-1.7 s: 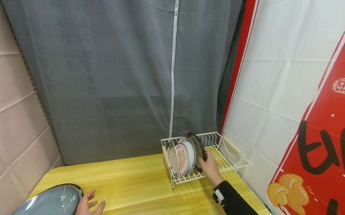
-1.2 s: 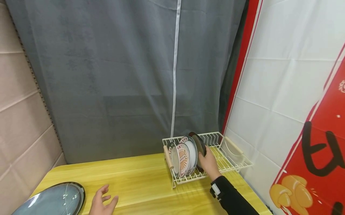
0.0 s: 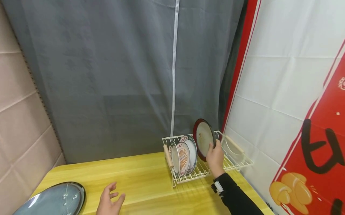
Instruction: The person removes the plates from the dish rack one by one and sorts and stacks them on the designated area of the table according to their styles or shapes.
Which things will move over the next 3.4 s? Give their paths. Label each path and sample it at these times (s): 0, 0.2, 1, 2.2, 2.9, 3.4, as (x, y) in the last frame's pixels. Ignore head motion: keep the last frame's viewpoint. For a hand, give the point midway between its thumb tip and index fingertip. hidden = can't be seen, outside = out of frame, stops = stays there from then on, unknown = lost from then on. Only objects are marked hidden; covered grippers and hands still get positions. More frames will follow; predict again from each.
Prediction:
cream plate with dark red rim: (204, 140) (208, 136) (207, 131) (183, 144) (169, 154) (166, 158)
left hand: (119, 192) (121, 190) (130, 179) (145, 163) (146, 159) (144, 159)
right hand: (215, 144) (219, 140) (221, 137) (199, 146) (185, 154) (183, 156)

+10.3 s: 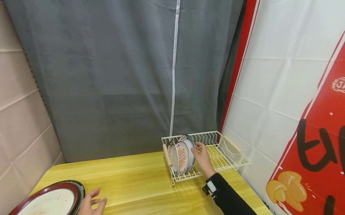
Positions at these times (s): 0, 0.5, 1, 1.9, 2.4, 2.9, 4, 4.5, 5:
white plate with teal lettered rim: (189, 153) (189, 153) (188, 153) (198, 137) (202, 134) (200, 133) (185, 143) (179, 148) (174, 154)
left hand: (102, 197) (120, 192) (129, 187) (133, 183) (135, 181) (140, 176) (154, 157) (159, 153) (155, 155)
right hand: (196, 147) (195, 147) (195, 148) (211, 138) (215, 135) (215, 135) (203, 144) (197, 148) (192, 153)

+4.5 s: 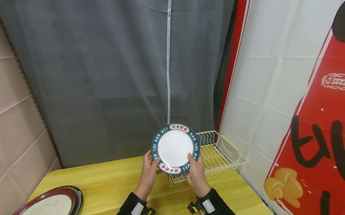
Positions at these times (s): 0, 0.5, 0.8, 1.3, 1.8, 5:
white plate with teal lettered rim: (175, 149) (170, 155) (169, 158) (159, 161) (144, 166) hidden
left hand: (156, 154) (152, 157) (150, 159) (140, 166) (125, 173) unknown
right hand: (193, 149) (189, 154) (187, 157) (188, 157) (191, 155) (192, 152)

